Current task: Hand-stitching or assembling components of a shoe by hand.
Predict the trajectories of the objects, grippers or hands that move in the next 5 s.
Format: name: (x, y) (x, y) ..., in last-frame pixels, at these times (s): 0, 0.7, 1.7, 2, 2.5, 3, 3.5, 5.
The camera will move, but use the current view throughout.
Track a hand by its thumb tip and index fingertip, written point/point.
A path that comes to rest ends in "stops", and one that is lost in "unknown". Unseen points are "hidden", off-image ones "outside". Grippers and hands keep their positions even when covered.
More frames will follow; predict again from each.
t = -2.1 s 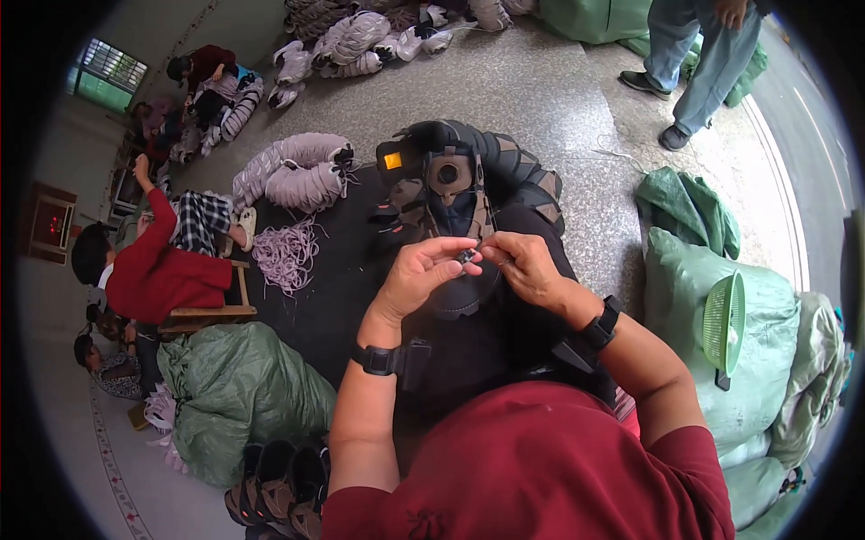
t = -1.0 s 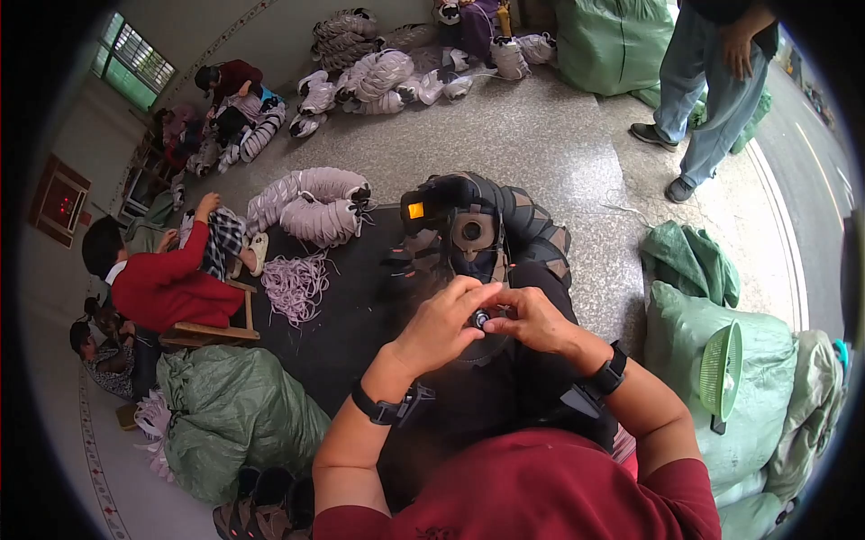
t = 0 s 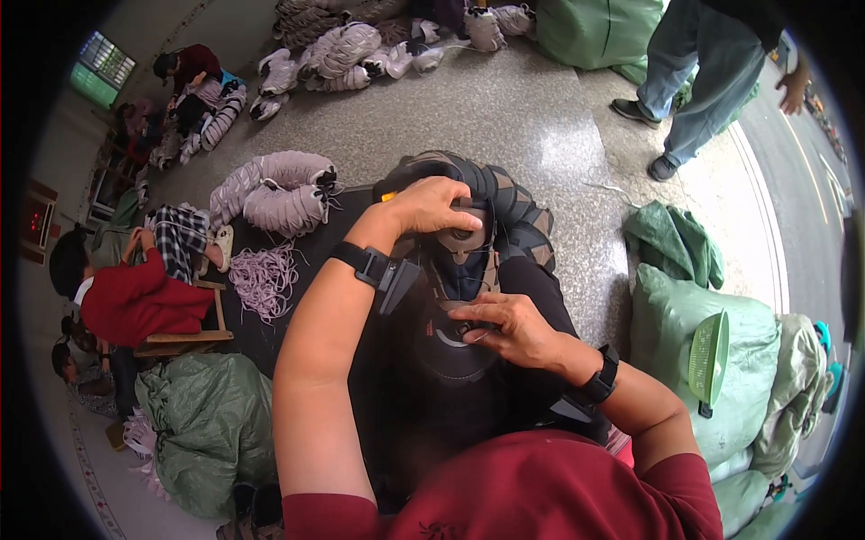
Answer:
small black lacing dial: (466, 328) (481, 236) (464, 232) (467, 231) (463, 231) (460, 231) stops
stack of brown and black shoe uppers: (503, 196) (503, 196) (503, 196) (503, 196) (503, 196) (503, 196) (503, 196) (445, 174)
thin metal needle tool: hidden hidden (489, 265) (497, 242) (481, 219) (483, 232) (497, 242) hidden
left hand: (478, 232)/(463, 210) (480, 211)/(469, 223) (481, 206)/(484, 220) (479, 203)/(480, 219) (453, 243)/(453, 224) (459, 242)/(456, 227) (444, 196)/(464, 200) (442, 203)/(462, 202)
right hand: (474, 338)/(455, 317) (477, 255)/(478, 232) (469, 241)/(469, 221) (466, 241)/(473, 215) (464, 245)/(477, 207) (468, 249)/(483, 226) (471, 248)/(462, 208) (467, 167)/(487, 179)

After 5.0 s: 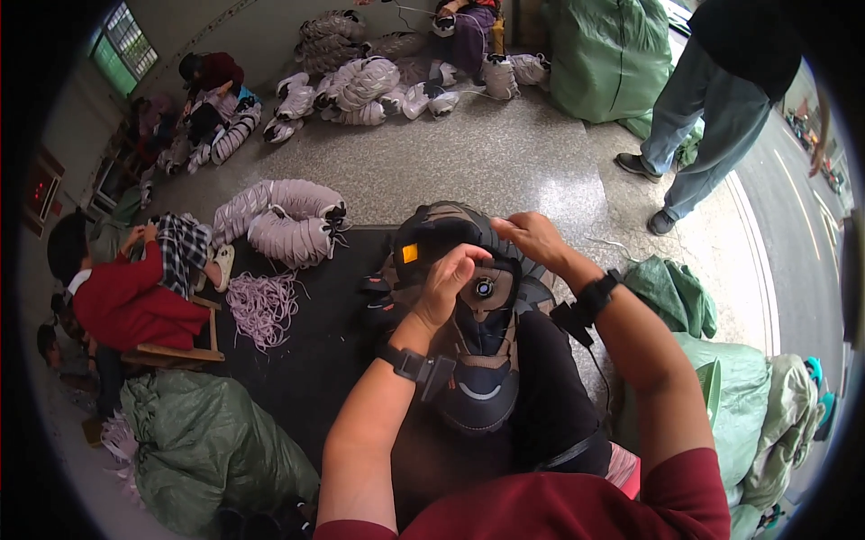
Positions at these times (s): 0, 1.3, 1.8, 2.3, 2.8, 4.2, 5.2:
small black lacing dial: (484, 288) hidden hidden hidden hidden (452, 171) (453, 193)
stack of brown shoe uppers with dials: (484, 317) (507, 255) (501, 248) (496, 230) (512, 221) (502, 209) (513, 217)
stack of brown and black shoe uppers: (466, 227) (486, 191) (508, 201) hidden hidden hidden (535, 214)
left hand: (475, 261)/(487, 258) (450, 232)/(440, 202) (448, 204)/(436, 181) (499, 155)/(482, 138) (511, 140)/(493, 126) (442, 198)/(454, 196) (477, 220)/(453, 199)
right hand: (492, 224)/(508, 236) (493, 155)/(491, 149) (507, 147)/(509, 149) (554, 133)/(551, 135) (535, 271)/(528, 260) (518, 232)/(529, 218) (504, 243)/(499, 219)

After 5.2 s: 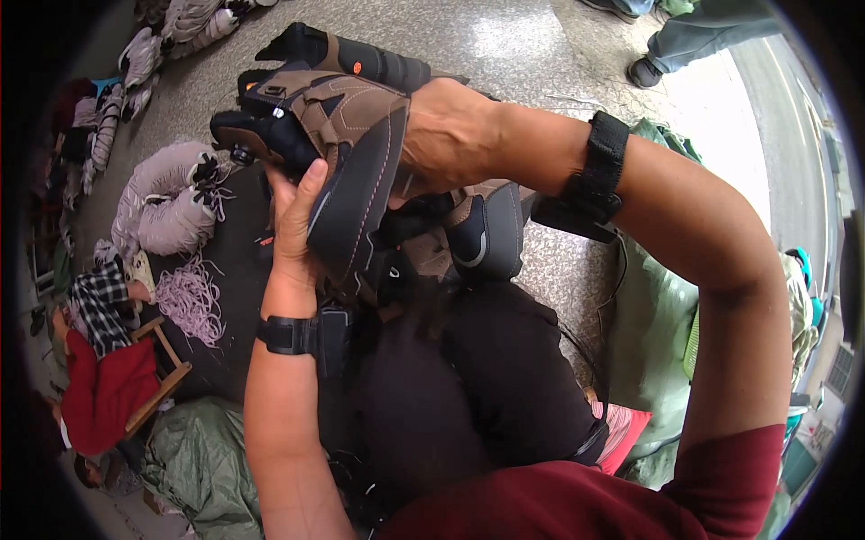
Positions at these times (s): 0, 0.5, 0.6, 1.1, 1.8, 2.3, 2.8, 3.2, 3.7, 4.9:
small black lacing dial: (242, 154) (271, 188) (278, 196) (301, 221) hidden hidden hidden hidden hidden hidden
stack of brown shoe uppers with dials: (378, 155) (409, 149) (464, 158) (455, 201) (427, 207) (442, 219) stops
stack of brown and black shoe uppers: (378, 65) (378, 65) (378, 65) (378, 65) (378, 65) (424, 75) (477, 81) (484, 112) (475, 72) (295, 328)
thin metal needle tool: hidden hidden hidden hidden hidden (513, 260) (544, 225) (535, 199) hidden hidden
left hand: (322, 164)/(284, 129) (337, 183)/(331, 165) (351, 210)/(352, 195) (318, 232)/(349, 221) (346, 277)/(340, 273) (260, 151)/(264, 146) (299, 116)/(293, 113) (251, 186)/(254, 181) (295, 228)/(263, 184) (313, 320)/(227, 244)
right hand: (385, 195)/(366, 145) (406, 152)/(413, 150) (403, 189)/(405, 186) (506, 249)/(504, 202) (513, 255)/(500, 219) (523, 268)/(516, 261) (544, 230)/(542, 231) (535, 211)/(532, 201) (549, 69)/(548, 93) (342, 275)/(364, 256)

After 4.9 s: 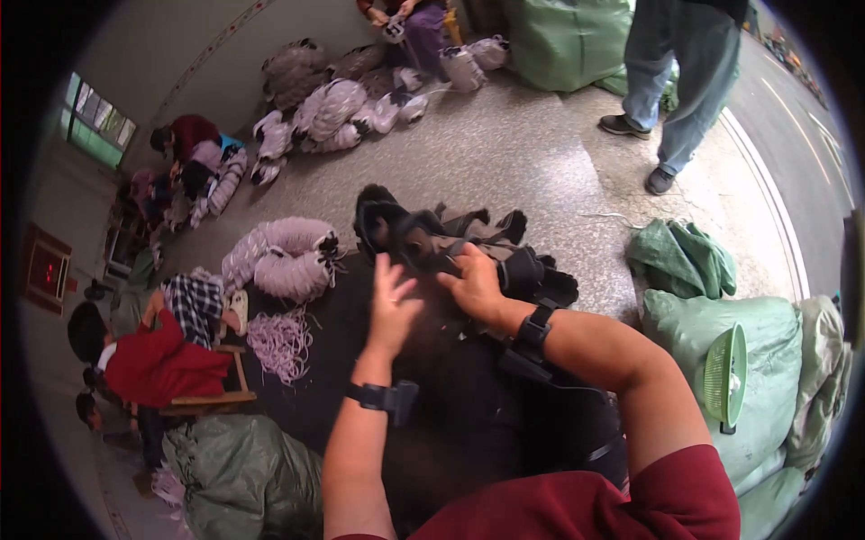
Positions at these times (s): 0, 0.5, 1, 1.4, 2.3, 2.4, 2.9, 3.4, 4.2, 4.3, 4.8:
stack of brown and black shoe uppers: (439, 240) (426, 269) (411, 277) (403, 250) (504, 288) (506, 271) (482, 266) (465, 279) (452, 276) (451, 273) (424, 295)
thin metal needle tool: hidden hidden (474, 261) (478, 325) (485, 462) (485, 465) (487, 452) (477, 459) (506, 460) (507, 459) hidden
left hand: (419, 302)/(383, 256) (435, 299)/(429, 276) (382, 276)/(387, 258) (380, 244)/(388, 229) (491, 251)/(510, 233) (498, 191)/(503, 173) (422, 235)/(398, 214) (427, 312)/(434, 285) (485, 314)/(491, 299) (488, 316)/(494, 298) (438, 329)/(457, 323)
right hand: (441, 279)/(452, 274) (459, 288)/(462, 282) (486, 278)/(457, 275) (465, 299)/(446, 288) (492, 441)/(494, 436) (492, 441)/(496, 438) (495, 429)/(497, 425) (485, 441)/(480, 428) (507, 436)/(485, 421) (510, 435)/(488, 420) (509, 404)/(476, 382)

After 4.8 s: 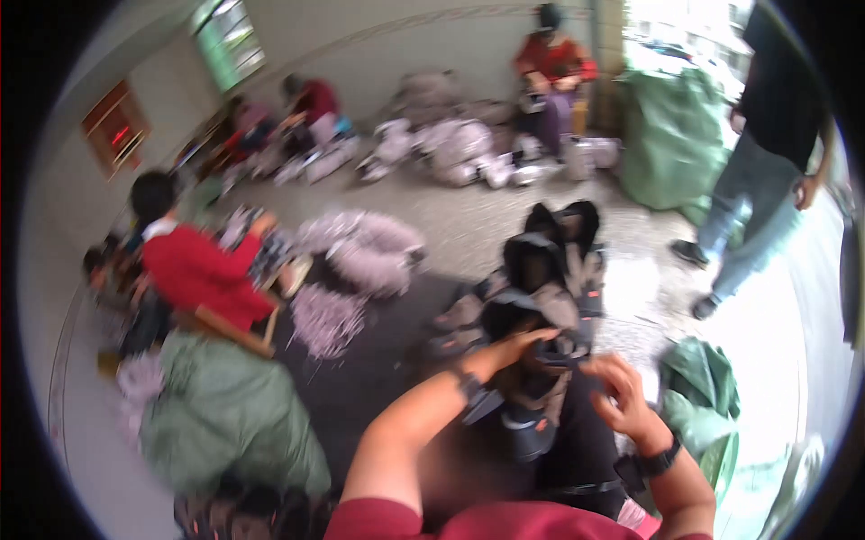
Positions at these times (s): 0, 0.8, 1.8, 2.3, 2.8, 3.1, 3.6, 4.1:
stack of brown and black shoe uppers: (541, 310) (559, 290) (542, 301) (547, 307) (574, 312) (563, 301) (555, 305) (562, 314)
left hand: (549, 335)/(557, 340) (528, 327)/(554, 314) (542, 345)/(557, 306) (559, 323)/(564, 312) (570, 333)/(571, 322) (561, 328)/(561, 317) (558, 333)/(554, 312) (574, 342)/(569, 323)
right hand: (593, 398)/(581, 370) (595, 353)/(592, 346) (563, 343)/(574, 331) (573, 330)/(589, 322) (588, 343)/(597, 336) (570, 310)/(585, 304) (557, 307)/(562, 306) (576, 332)/(587, 320)

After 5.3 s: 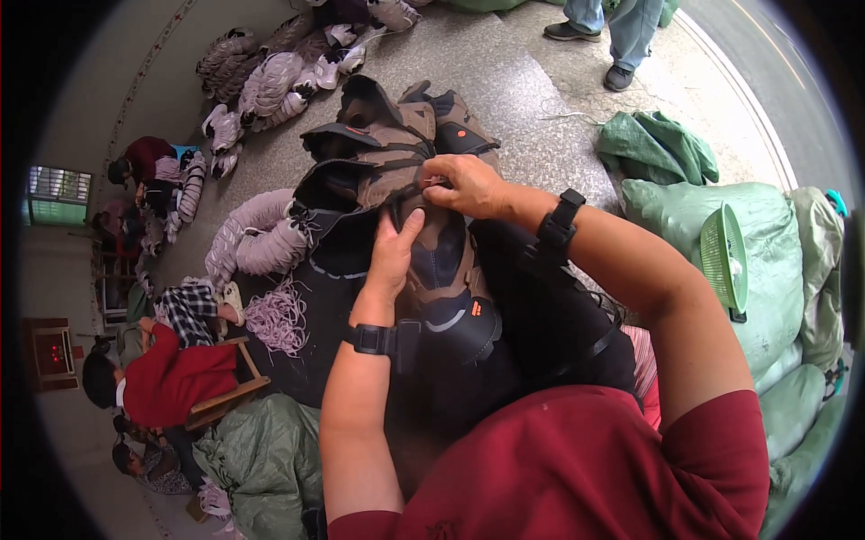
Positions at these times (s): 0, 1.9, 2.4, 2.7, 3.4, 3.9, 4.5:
stack of brown and black shoe uppers: (399, 189) (401, 225) (416, 223) stops
thin metal needle tool: hidden (432, 214) (505, 309) (551, 372) (556, 352) (559, 349) (542, 364)
left hand: (421, 214)/(409, 190) (463, 339)/(471, 314) (461, 389)/(470, 379) (505, 407)/(505, 400) (518, 398)/(517, 394) (521, 395)/(518, 391) (518, 387)/(515, 387)
right hand: (428, 195)/(426, 185) (430, 231)/(438, 183) (555, 340)/(556, 332) (556, 382)/(554, 376) stops

